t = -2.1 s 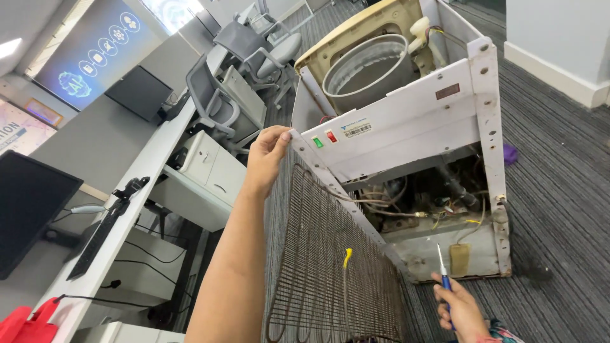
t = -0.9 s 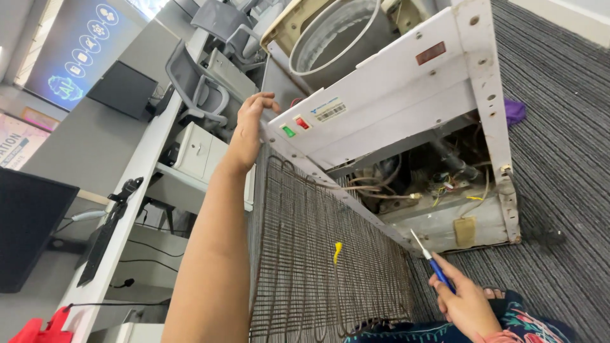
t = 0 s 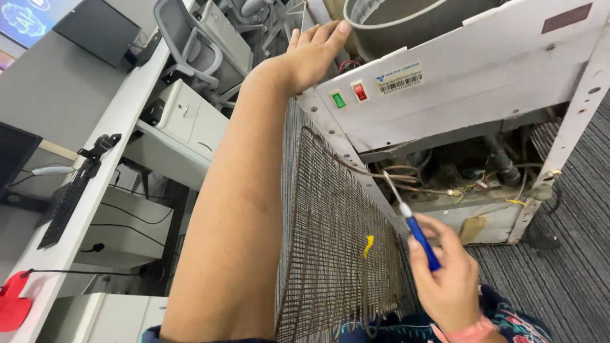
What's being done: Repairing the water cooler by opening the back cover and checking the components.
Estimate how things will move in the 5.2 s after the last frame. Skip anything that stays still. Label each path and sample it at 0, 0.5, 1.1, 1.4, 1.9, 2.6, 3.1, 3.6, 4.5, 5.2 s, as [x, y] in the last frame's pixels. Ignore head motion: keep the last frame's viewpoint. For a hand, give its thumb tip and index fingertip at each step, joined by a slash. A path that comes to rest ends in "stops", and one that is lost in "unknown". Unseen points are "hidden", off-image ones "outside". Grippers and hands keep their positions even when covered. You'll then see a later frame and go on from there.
blue-handled screwdriver: [412, 222] [336, 156] [337, 161] [333, 161] [332, 156] [336, 152] [337, 147] [335, 148] [325, 160] [329, 165]
left hand: [346, 31]/[337, 20] [348, 30]/[333, 24] [346, 34]/[333, 25] [344, 35]/[336, 25] [344, 33]/[331, 29] [348, 32]/[335, 27] [356, 27]/[330, 28] [356, 28]/[325, 27] [355, 34]/[336, 32] [356, 42]/[341, 40]
right hand: [416, 243]/[422, 219] [346, 179]/[336, 145] [344, 182]/[335, 147] [342, 180]/[333, 148] [334, 193]/[327, 148] [346, 156]/[341, 143] [341, 154]/[327, 162] [323, 149]/[322, 150] [311, 159]/[328, 142] [338, 147]/[313, 146]

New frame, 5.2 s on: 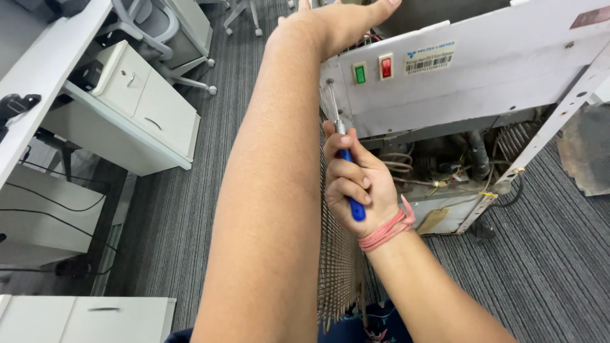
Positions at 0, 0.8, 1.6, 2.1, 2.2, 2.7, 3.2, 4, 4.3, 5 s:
blue-handled screwdriver: [344, 151] [383, 209] [360, 142] [355, 148] [359, 140] [355, 143] [347, 141] [346, 133] [345, 143] [349, 138]
left hand: [398, 6]/[367, 5] outside/[363, 11] [394, 2]/[366, 11] [389, 1]/[368, 14] [390, 1]/[368, 14] [390, 1]/[368, 17] [394, 10]/[366, 15] [397, 14]/[361, 19] [395, 11]/[362, 22] [395, 5]/[360, 13]
right hand: [355, 131]/[329, 125] [383, 222]/[373, 192] [357, 157]/[358, 122] [353, 158]/[355, 130] [354, 156]/[356, 128] [353, 155]/[358, 131] [343, 151]/[346, 133] [352, 135]/[341, 144] [355, 127]/[335, 137] [360, 127]/[349, 141]

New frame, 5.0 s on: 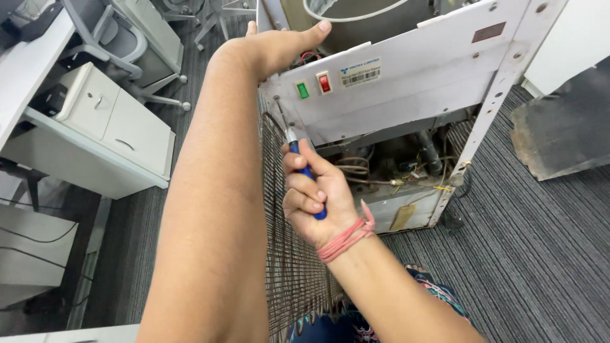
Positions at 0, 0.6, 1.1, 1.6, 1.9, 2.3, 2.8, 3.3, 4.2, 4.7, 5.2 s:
blue-handled screwdriver: [296, 153] [407, 268] [380, 266] [383, 272] [381, 278] [388, 274] [416, 274] [431, 280] [431, 271] [394, 308] [389, 309]
left hand: [327, 32]/[304, 38] [328, 40]/[285, 36] unknown
right hand: [307, 143]/[296, 156] [414, 249]/[408, 251] [383, 273]/[381, 269] [385, 279]/[383, 274] [383, 285]/[382, 279] [391, 285]/[392, 275] [416, 283]/[419, 272] [432, 287]/[432, 278] [430, 281]/[425, 262] [406, 320]/[399, 295] [416, 329]/[407, 294]

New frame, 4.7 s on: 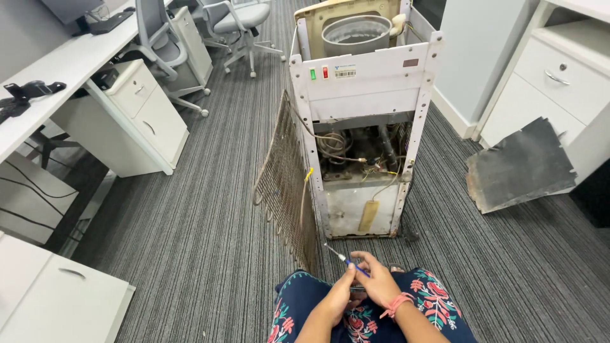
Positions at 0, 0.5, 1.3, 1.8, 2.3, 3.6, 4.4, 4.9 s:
blue-handled screwdriver: [347, 262] [344, 273] [386, 246] [401, 238] [421, 229] [431, 234] [425, 233] [428, 226]
black power cord: [408, 210] [408, 210] [408, 210] [436, 204] [451, 182] [425, 249] [420, 230] [423, 232]
left hand: [352, 266]/[352, 266] [345, 265]/[357, 267] [385, 238]/[394, 242] [405, 235]/[412, 237] [433, 228]/[431, 229] [444, 233]/[443, 235] [437, 233]/[440, 236] [440, 226]/[441, 232]
right hand: [353, 271]/[352, 254] [360, 279]/[359, 257] [405, 210]/[413, 196] [436, 208]/[440, 210] [454, 184]/[454, 195] [416, 232]/[420, 243] [461, 220]/[459, 234] [466, 230]/[463, 239]

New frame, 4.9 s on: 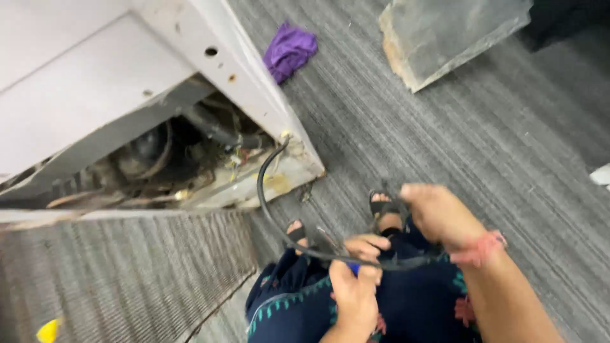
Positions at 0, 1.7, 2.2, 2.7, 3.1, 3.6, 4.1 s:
blue-handled screwdriver: [351, 265] hidden hidden hidden [207, 334] [296, 293] [291, 278]
black power cord: [348, 259] [397, 223] [393, 199] [410, 170] [459, 231] stops
right hand: [407, 195]/[406, 213] [487, 170]/[476, 162] [470, 154]/[473, 160] [439, 142]/[470, 129] [411, 157]/[417, 142] [394, 283]/[351, 225] [309, 293]/[310, 242]

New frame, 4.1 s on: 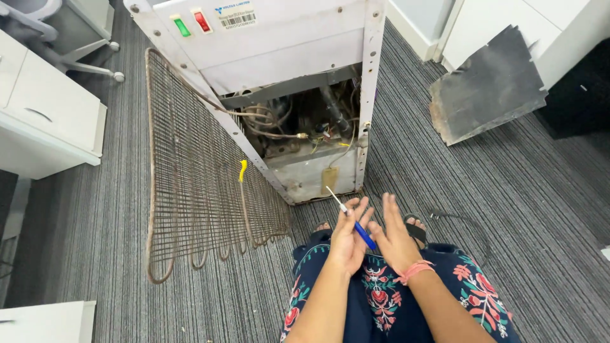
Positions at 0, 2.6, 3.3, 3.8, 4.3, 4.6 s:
blue-handled screwdriver: [353, 221] [340, 249] outside outside outside [300, 328]
dark gray metal cover panel: [487, 88] hidden [348, 309] outside [313, 297] [322, 252]
left hand: [347, 209]/[357, 200] [340, 243]/[345, 245] [316, 307]/[323, 312] [271, 333]/[275, 323] [257, 327]/[273, 327] [290, 309]/[290, 312]

